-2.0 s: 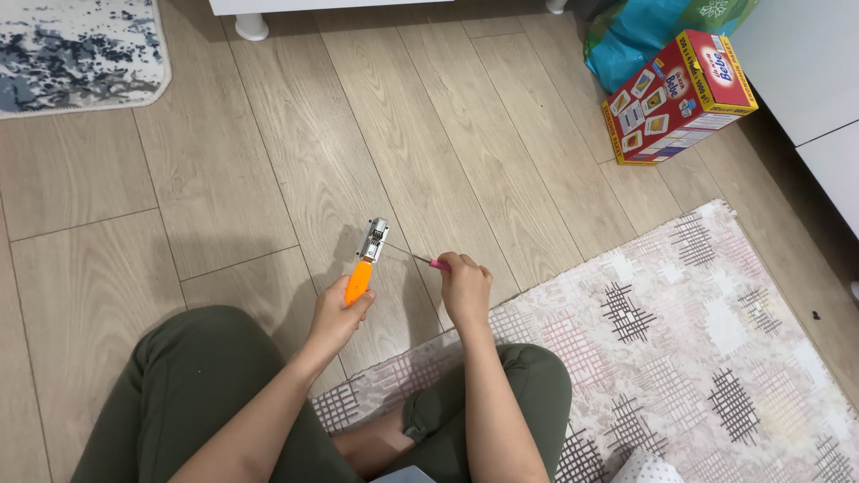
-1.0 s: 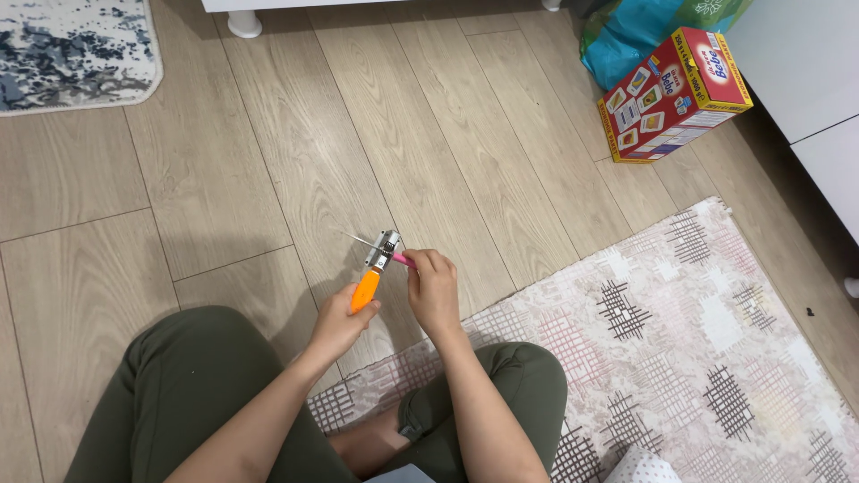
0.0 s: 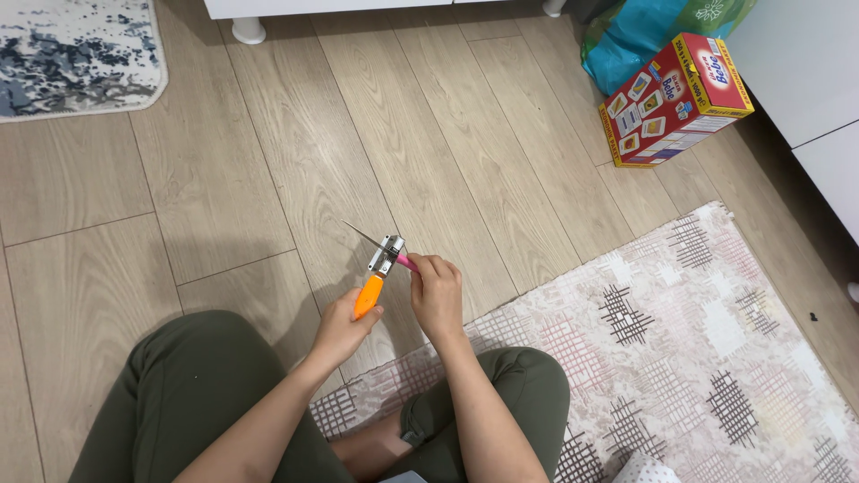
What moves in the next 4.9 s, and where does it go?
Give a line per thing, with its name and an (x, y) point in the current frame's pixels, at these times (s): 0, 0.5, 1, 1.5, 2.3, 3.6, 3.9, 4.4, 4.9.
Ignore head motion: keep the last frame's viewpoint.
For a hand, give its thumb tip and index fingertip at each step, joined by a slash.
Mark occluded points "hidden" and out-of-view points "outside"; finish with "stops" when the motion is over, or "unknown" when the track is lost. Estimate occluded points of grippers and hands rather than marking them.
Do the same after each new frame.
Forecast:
small pink-handled knife: (392, 252) (394, 254) (397, 254) (402, 251) (409, 254) (412, 242) (395, 250) stops
right hand: (415, 272)/(410, 257) (416, 269)/(411, 255) (420, 268)/(416, 255) (424, 262)/(421, 252) (430, 265)/(426, 255) (428, 257)/(428, 245) (411, 264)/(412, 250) (412, 266)/(412, 255) (416, 267)/(416, 256)

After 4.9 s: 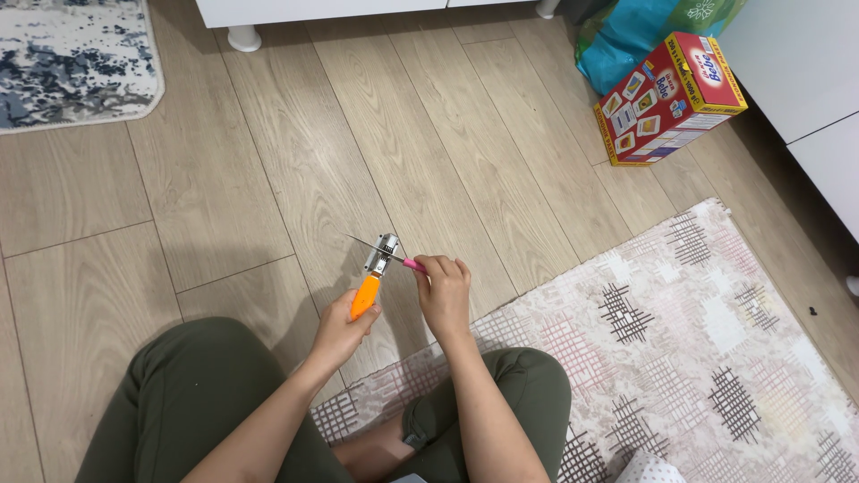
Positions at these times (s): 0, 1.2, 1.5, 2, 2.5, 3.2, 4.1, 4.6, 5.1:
small pink-handled knife: (399, 259) (424, 264) (429, 264) (447, 260) (399, 249) (392, 255) (396, 258) (401, 260) (407, 262)
right hand: (417, 271)/(418, 260) (440, 272)/(440, 263) (445, 272)/(444, 264) (461, 272)/(462, 265) (414, 267)/(416, 255) (409, 271)/(408, 259) (414, 270)/(414, 260) (419, 272)/(418, 263) (424, 271)/(423, 261)

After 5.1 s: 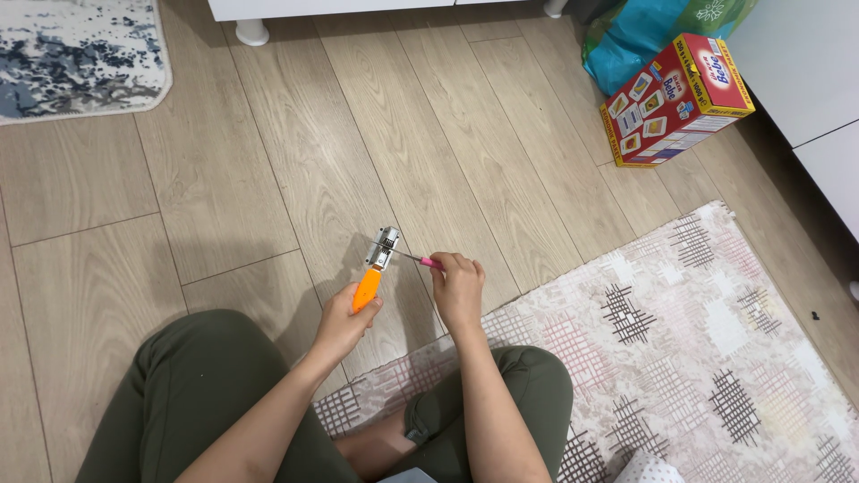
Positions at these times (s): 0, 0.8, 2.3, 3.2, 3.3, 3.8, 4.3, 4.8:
orange-handled knife sharpener: (374, 268) (372, 270) (381, 275) (387, 273) (386, 273) (435, 258) (584, 270) (764, 404)
small pink-handled knife: (417, 259) (430, 262) (402, 252) (414, 260) (415, 260) (490, 254) (766, 363) outside
left hand: (380, 301)/(374, 301) (377, 301)/(371, 303) (384, 307)/(378, 309) (390, 304)/(384, 304) (390, 303)/(386, 304) (437, 293)/(435, 294) (575, 309)/(567, 305) (737, 428)/(712, 422)
right hand: (434, 268)/(433, 259) (446, 271)/(445, 262) (417, 271)/(416, 259) (429, 274)/(430, 264) (431, 272)/(432, 264) (506, 266)/(508, 255) (763, 383)/(774, 377) outside

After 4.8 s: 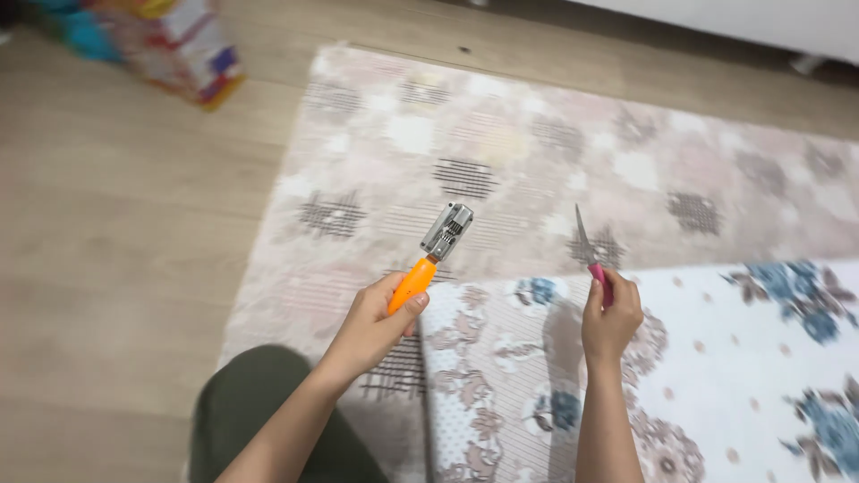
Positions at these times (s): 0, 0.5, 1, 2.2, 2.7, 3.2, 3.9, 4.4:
orange-handled knife sharpener: (429, 260) (659, 268) (846, 270) (791, 286) (800, 290) (808, 298) stops
small pink-handled knife: (593, 262) (798, 361) outside outside (853, 302) (850, 304) (851, 310) (848, 312)
left hand: (427, 296)/(424, 300) (648, 292)/(629, 301) (832, 274)/(807, 285) (782, 280)/(778, 292) (786, 289)/(793, 289) (792, 298)/(800, 293) stops
right hand: (598, 279)/(602, 270) (777, 372)/(783, 364) (826, 365)/(849, 373) outside (855, 320)/outside (853, 326)/outside (856, 332)/outside (852, 330)/outside

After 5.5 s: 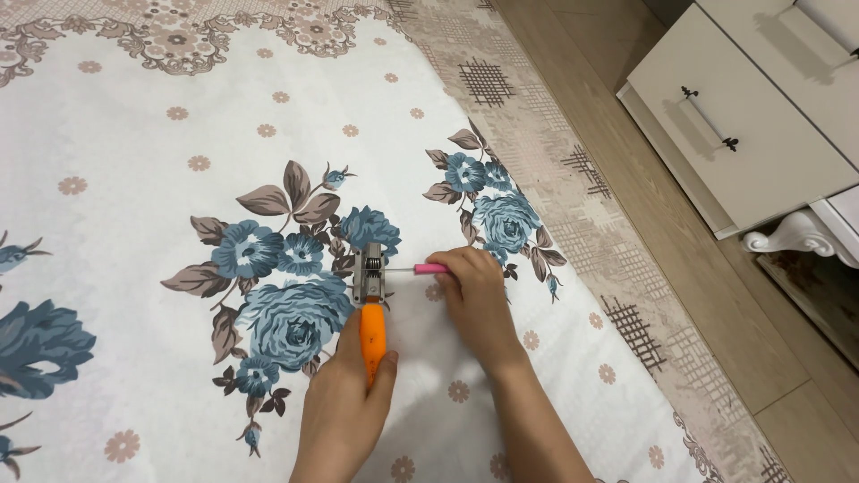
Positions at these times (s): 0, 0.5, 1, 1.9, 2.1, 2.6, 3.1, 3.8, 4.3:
orange-handled knife sharpener: (372, 310) (354, 296) (324, 284) (340, 290) stops
small pink-handled knife: (409, 270) (428, 261) (430, 261) (393, 251) (390, 255) (398, 258) (404, 263) (410, 262) (415, 265)
left hand: (387, 354)/(358, 310) (354, 333)/(315, 290) (288, 328)/(266, 302) (273, 331)/(285, 303) stops
right hand: (439, 273)/(431, 260) (459, 265)/(450, 252) (463, 270)/(453, 254) (431, 281)/(417, 257) (432, 282)/(419, 258) (431, 285)/(423, 261) (435, 289)/(425, 263) (438, 286)/(430, 264) (441, 285)/(434, 267)

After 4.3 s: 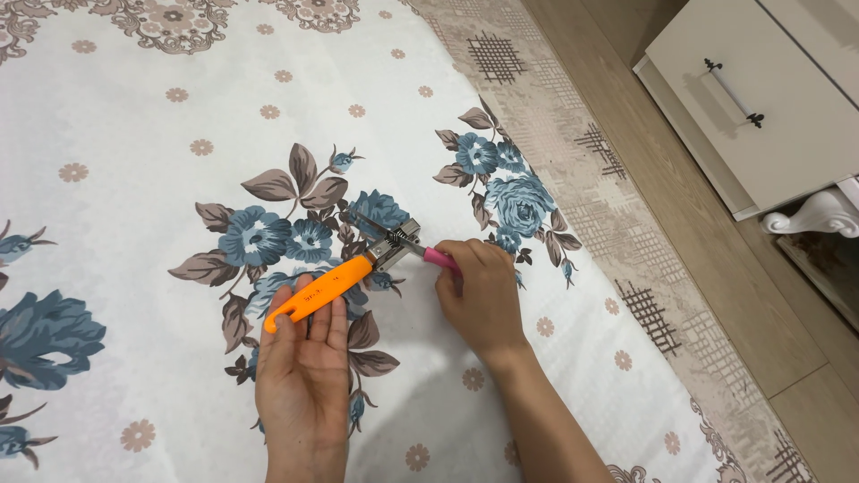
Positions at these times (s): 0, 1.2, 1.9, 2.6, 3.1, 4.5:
small pink-handled knife: (419, 250) (429, 255) (441, 256) (459, 242) (436, 222) (394, 243)
left hand: (275, 317)/(287, 288) (266, 321)/(277, 292) (256, 320)/(269, 293) (257, 320)/(270, 293) (258, 323)/(273, 293) (263, 320)/(279, 292)
right hand: (446, 271)/(439, 252) (452, 271)/(451, 257) (462, 268)/(459, 259) (479, 256)/(475, 245) (456, 251)/(461, 232) (428, 277)/(409, 248)

